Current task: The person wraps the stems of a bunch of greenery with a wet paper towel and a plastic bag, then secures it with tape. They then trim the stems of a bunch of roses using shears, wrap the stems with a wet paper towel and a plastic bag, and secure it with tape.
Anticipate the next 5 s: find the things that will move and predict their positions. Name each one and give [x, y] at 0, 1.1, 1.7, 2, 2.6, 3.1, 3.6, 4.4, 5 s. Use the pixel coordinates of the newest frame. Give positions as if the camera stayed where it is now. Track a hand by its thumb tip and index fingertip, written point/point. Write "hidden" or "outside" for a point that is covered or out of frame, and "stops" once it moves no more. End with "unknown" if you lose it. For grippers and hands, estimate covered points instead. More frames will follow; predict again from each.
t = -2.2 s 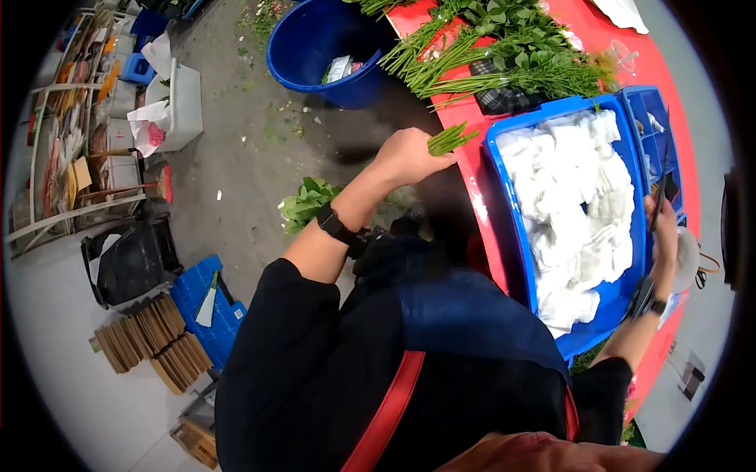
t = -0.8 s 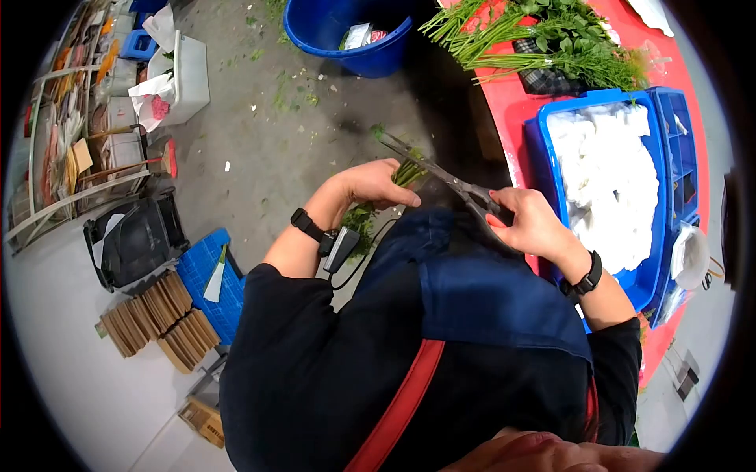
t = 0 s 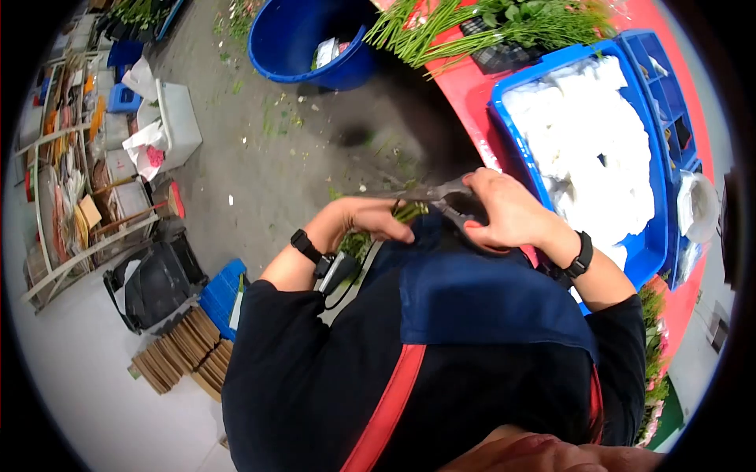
bunch of roses with greenery: [364, 236] [459, 222] [542, 235] [551, 276] [544, 281] [540, 284] [550, 291] [545, 254] [547, 235]
shears with red and black handles: [435, 195] [680, 153] [673, 153] stops
wet white paper towel: hidden hidden [587, 291] [590, 293] [605, 300] [611, 274] [600, 269] [601, 214] [605, 198]
left hand: [412, 241]/[397, 231] [491, 227]/[475, 230] [558, 251]/[539, 252] [580, 277]/[564, 277] [584, 280]/[572, 278] [587, 287]/[588, 278] [602, 266]/[597, 269] [601, 222]/[592, 227] [603, 211]/[595, 216]
right hand: [469, 224]/[471, 188] [681, 152]/[678, 175] [584, 299]/[584, 297] [587, 300]/[589, 297] [615, 298]/[614, 289] [602, 288]/[624, 272] [604, 273]/[600, 251] [621, 240]/[616, 226] [635, 240]/[634, 234]

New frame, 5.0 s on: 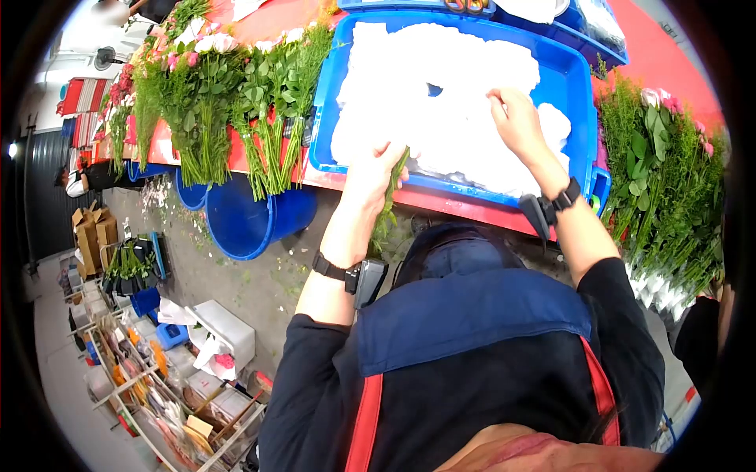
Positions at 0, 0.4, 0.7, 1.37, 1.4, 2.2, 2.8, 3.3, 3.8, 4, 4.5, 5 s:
bunch of roses with greenery: [385, 212] [409, 214] [338, 229] [339, 234] [338, 236] [456, 284] [528, 294] [549, 305] [505, 309] [524, 300] [565, 294] [654, 288]
wet white paper towel: [402, 132] [442, 148] [426, 155] [376, 126] [376, 128] [522, 201] [598, 283] [600, 287] [576, 284] [567, 283] [588, 271] [638, 302]
small clear plastic bag: hidden [453, 164] [432, 161] [378, 159] [378, 162] [515, 213] [592, 282] [598, 292] [575, 289] [567, 288] [588, 279] [640, 303]
left hand: [405, 143]/[412, 151] [438, 155]/[439, 163] [431, 167]/[426, 159] [362, 163]/[373, 156] [363, 168]/[374, 160] [512, 236]/[502, 238] [575, 298]/[566, 292] [587, 311]/[572, 306] [566, 292]/[571, 278] [555, 305]/[547, 293] [569, 307]/[557, 300] [572, 306]/[578, 284]
right hand: [491, 101]/[489, 98] [457, 158]/[456, 155] [439, 150]/[437, 149] [351, 209]/[349, 210] [351, 208]/[349, 211] [511, 262]/[512, 259] [579, 303]/[581, 296] [589, 285]/[593, 278] [587, 284]/[578, 292] [590, 287]/[582, 276] [570, 302]/[566, 299] [560, 297]/[569, 284]

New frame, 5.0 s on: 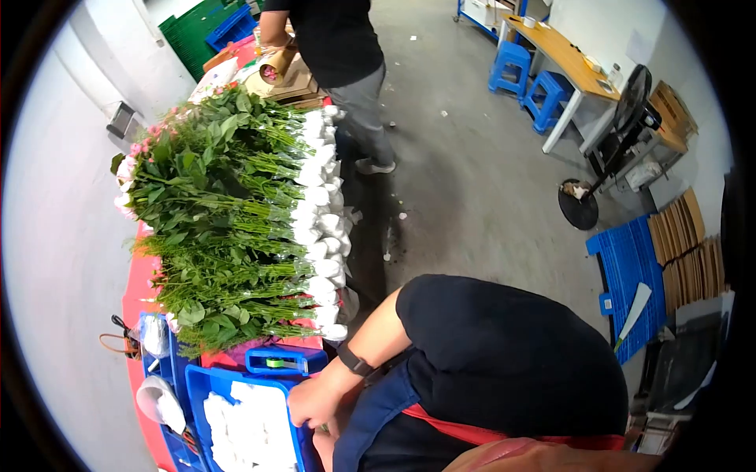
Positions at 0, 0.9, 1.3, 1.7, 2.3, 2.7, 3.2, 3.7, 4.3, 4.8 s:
bunch of roses with greenery: [256, 358] [179, 179] [232, 175] hidden hidden hidden hidden hidden hidden hidden
wet white paper towel: [291, 336] [294, 183] hidden hidden hidden hidden hidden hidden hidden hidden
small clear plastic bag: [288, 340] [281, 187] hidden hidden hidden hidden hidden hidden hidden hidden
left hand: [330, 408]/[314, 403] [294, 411]/[266, 392] [337, 449]/[308, 446] outside outside outside outside outside outside outside
right hand: [320, 431]/[312, 419] [275, 206]/[289, 199] [295, 152]/[289, 140] [246, 191]/[239, 172] [267, 462]/[252, 467] outside outside outside outside [279, 445]/[275, 442]

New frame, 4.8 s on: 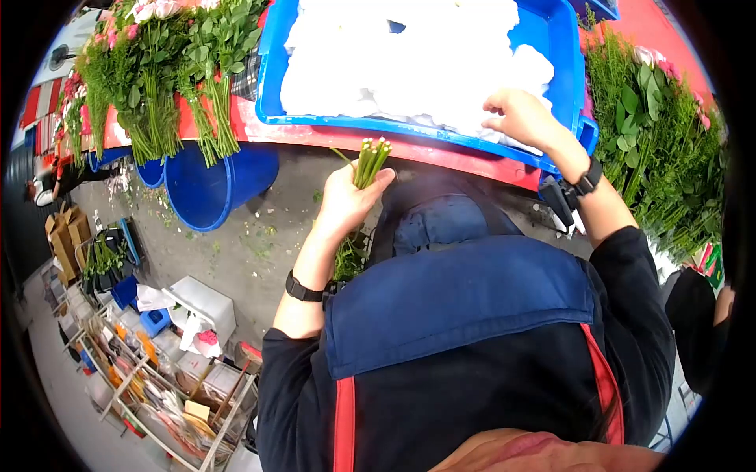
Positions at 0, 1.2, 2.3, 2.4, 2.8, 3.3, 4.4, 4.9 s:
bunch of pink roses with feathery greenery: [352, 242] [349, 221] [307, 211] [300, 208] [319, 179] [373, 162] [391, 164] [382, 162]
thin green stem: [341, 156] [569, 108] hidden hidden hidden hidden hidden hidden
left hand: [392, 174]/[383, 167] [405, 175]/[397, 166] [374, 150]/[367, 147] [367, 144]/[359, 145] [375, 108]/[366, 121] [400, 115]/[392, 121] [413, 111]/[402, 114] [404, 111]/[394, 114]
right hand: [485, 119]/[486, 109] [648, 108]/[630, 94] [380, 83]/[385, 70] [375, 70]/[384, 61] [400, 109]/[393, 94] [488, 114]/[495, 113] [473, 52]/[473, 48] [514, 18]/[499, 14]

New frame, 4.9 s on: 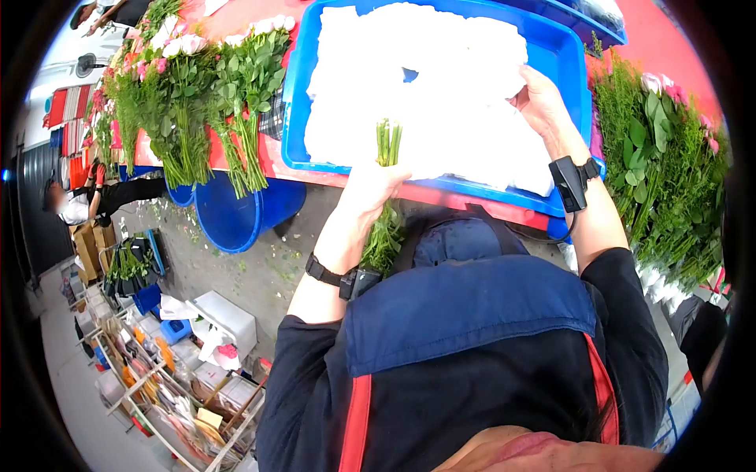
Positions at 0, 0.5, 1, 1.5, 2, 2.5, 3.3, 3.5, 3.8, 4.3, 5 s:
bunch of pink roses with feathery greenery: [384, 227] [392, 230] [383, 240] [392, 247] [397, 238] [399, 234] [400, 222] [399, 227] [384, 209] [370, 218] [349, 229]
wet white paper towel: [510, 85] [436, 153] [504, 102] [435, 143] [434, 151] [426, 144] [437, 127] [427, 124] [403, 109] [385, 122] [367, 142]
small clear plastic bag: hidden hidden hidden hidden hidden hidden hidden hidden outside outside [380, 161]
left hand: [410, 170]/[401, 174] [427, 180]/[425, 170] [435, 171]/[428, 174] [441, 175]/[445, 177] [403, 147]/[427, 162] [402, 144]/[425, 165] [429, 140]/[435, 153] [430, 132]/[437, 139] [400, 123]/[407, 124] [382, 136]/[391, 135] [369, 150]/[374, 159]
right hand: [516, 65]/[502, 61] [433, 172]/[429, 148] [491, 112]/[485, 93] [427, 155]/[424, 117] [428, 147]/[419, 136] [418, 150]/[404, 125] [425, 119]/[421, 126] [422, 114]/[415, 120] [438, 67]/[429, 70] outside [404, 136]/[404, 136]

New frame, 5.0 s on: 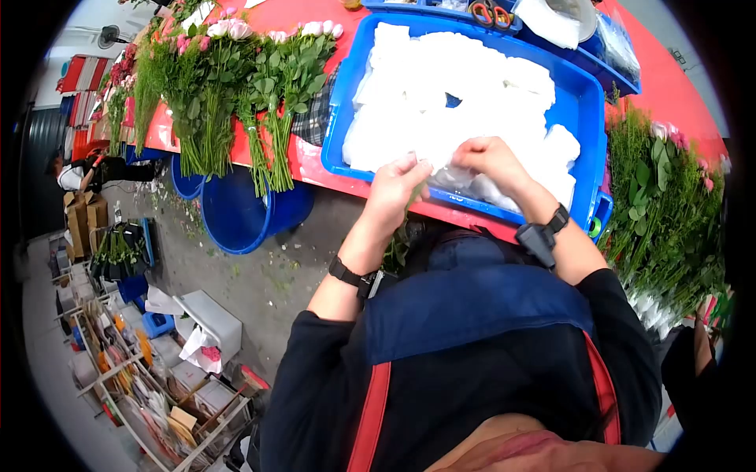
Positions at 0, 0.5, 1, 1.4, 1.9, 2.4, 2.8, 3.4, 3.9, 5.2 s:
bunch of pink roses with feathery greenery: [399, 236] [326, 262] [318, 261] [303, 265] [325, 260] [334, 264] [441, 305] [490, 311] [486, 289] [489, 326]
wet white paper towel: [428, 156] [419, 168] [396, 155] [366, 154] [364, 148] [404, 162] [544, 223] [565, 247] [576, 293] [569, 315]
small clear plastic bag: [446, 175] [416, 180] [389, 173] [340, 200] [333, 184] [372, 202] [537, 247] [572, 272] [579, 303] [580, 330]
left hand: [430, 163]/[431, 173] [403, 185]/[408, 184] [395, 183]/[393, 175] [363, 176]/[346, 170] [335, 181]/[351, 188] [385, 210]/[381, 183] [520, 259]/[518, 234] [552, 272]/[543, 261] [555, 300]/[548, 291] [548, 321]/[543, 310]
right hand: [457, 156]/[455, 157] [442, 152]/[438, 149] [435, 132]/[431, 128] [371, 216]/[372, 217] [334, 230]/[347, 235] [392, 200]/[394, 209] [455, 276]/[452, 261] [543, 311]/[540, 308] [589, 295]/[587, 291] [586, 318]/[576, 308]

